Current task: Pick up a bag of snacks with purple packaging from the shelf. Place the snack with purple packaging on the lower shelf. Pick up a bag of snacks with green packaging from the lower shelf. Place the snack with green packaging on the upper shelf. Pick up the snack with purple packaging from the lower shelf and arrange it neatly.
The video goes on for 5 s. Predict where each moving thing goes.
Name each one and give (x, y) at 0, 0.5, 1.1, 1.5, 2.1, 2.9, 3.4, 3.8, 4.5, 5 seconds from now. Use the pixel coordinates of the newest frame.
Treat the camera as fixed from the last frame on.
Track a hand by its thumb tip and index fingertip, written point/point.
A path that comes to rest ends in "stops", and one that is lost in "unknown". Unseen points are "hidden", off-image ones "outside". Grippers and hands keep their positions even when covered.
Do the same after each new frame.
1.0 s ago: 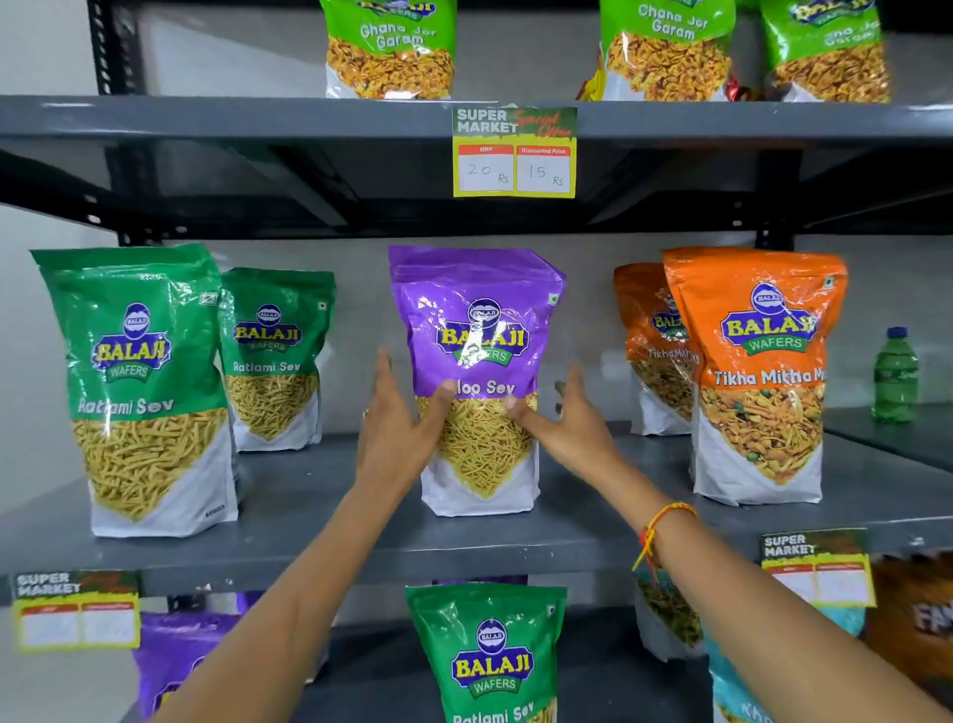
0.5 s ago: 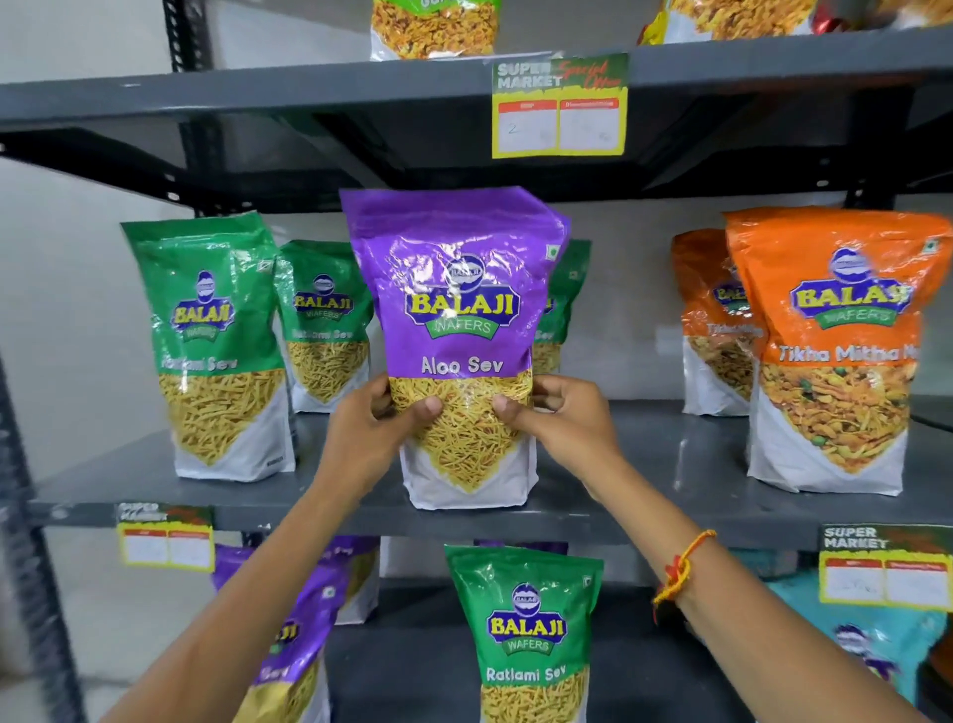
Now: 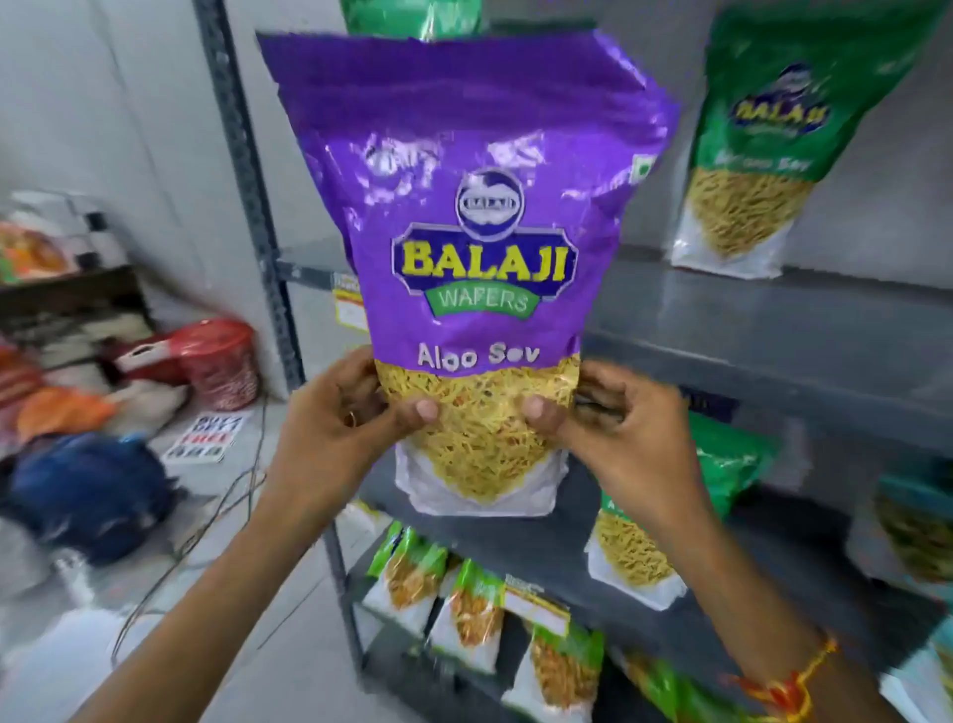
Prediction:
purple Aloo Sev snack bag: (476, 306) (499, 485) (510, 457) stops
green Ratlami Sev snack bag: (673, 510) (673, 510) (673, 510) (658, 501) (703, 555) (834, 134) (771, 158) (775, 153) (765, 192) (765, 192)
left hand: (443, 415)/(434, 363) (468, 525)/(469, 497) (488, 482)/(470, 448) (607, 538)/(591, 491) (653, 595)/(647, 578) (740, 253)/(742, 206) (718, 226)/(708, 212) (713, 281)/(697, 262) (702, 281)/(677, 241) (490, 451)/(484, 445)
right hand: (524, 407)/(526, 374) (524, 530)/(525, 510) (532, 496)/(544, 475) (667, 533)/(709, 528) (720, 634)/(737, 603) (857, 260)/(898, 200) (798, 218)/(812, 207) (751, 269)/(776, 267) (782, 266)/(847, 253) (544, 435)/(555, 432)

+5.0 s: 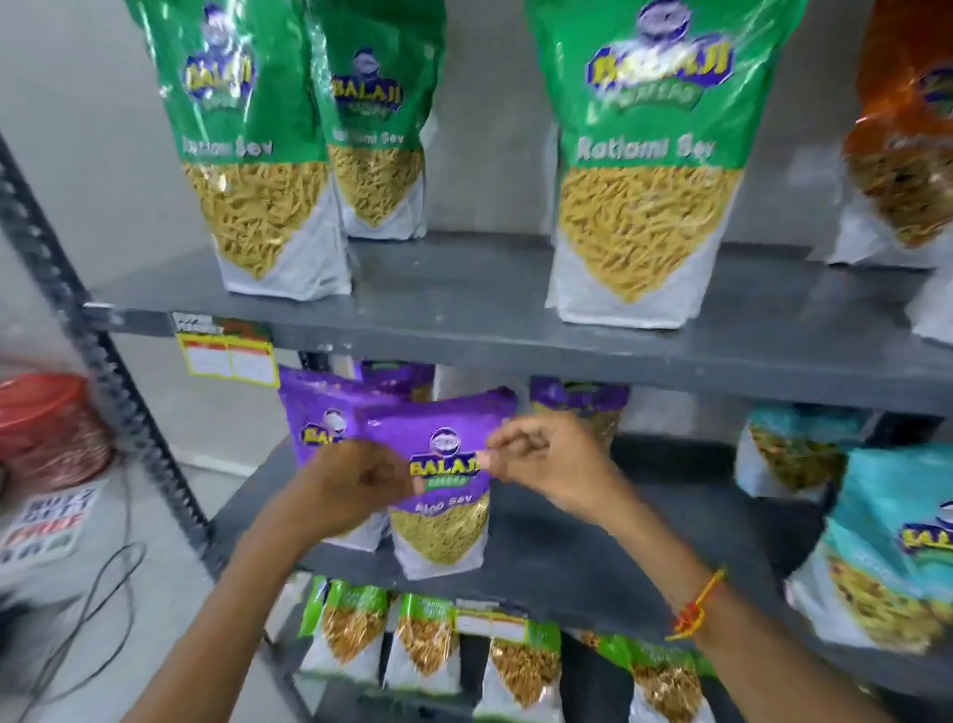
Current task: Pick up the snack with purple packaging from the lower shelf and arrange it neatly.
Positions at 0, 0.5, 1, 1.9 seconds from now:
purple Aloo Sev snack bag: (442, 487) (454, 488) (585, 488) (586, 499)
left hand: (419, 492)/(411, 485) (434, 542)/(414, 504) (553, 532)/(537, 498) (571, 553)/(547, 513)
right hand: (476, 464)/(488, 457) (486, 547)/(487, 516) (600, 549)/(607, 524) (598, 558)/(612, 542)

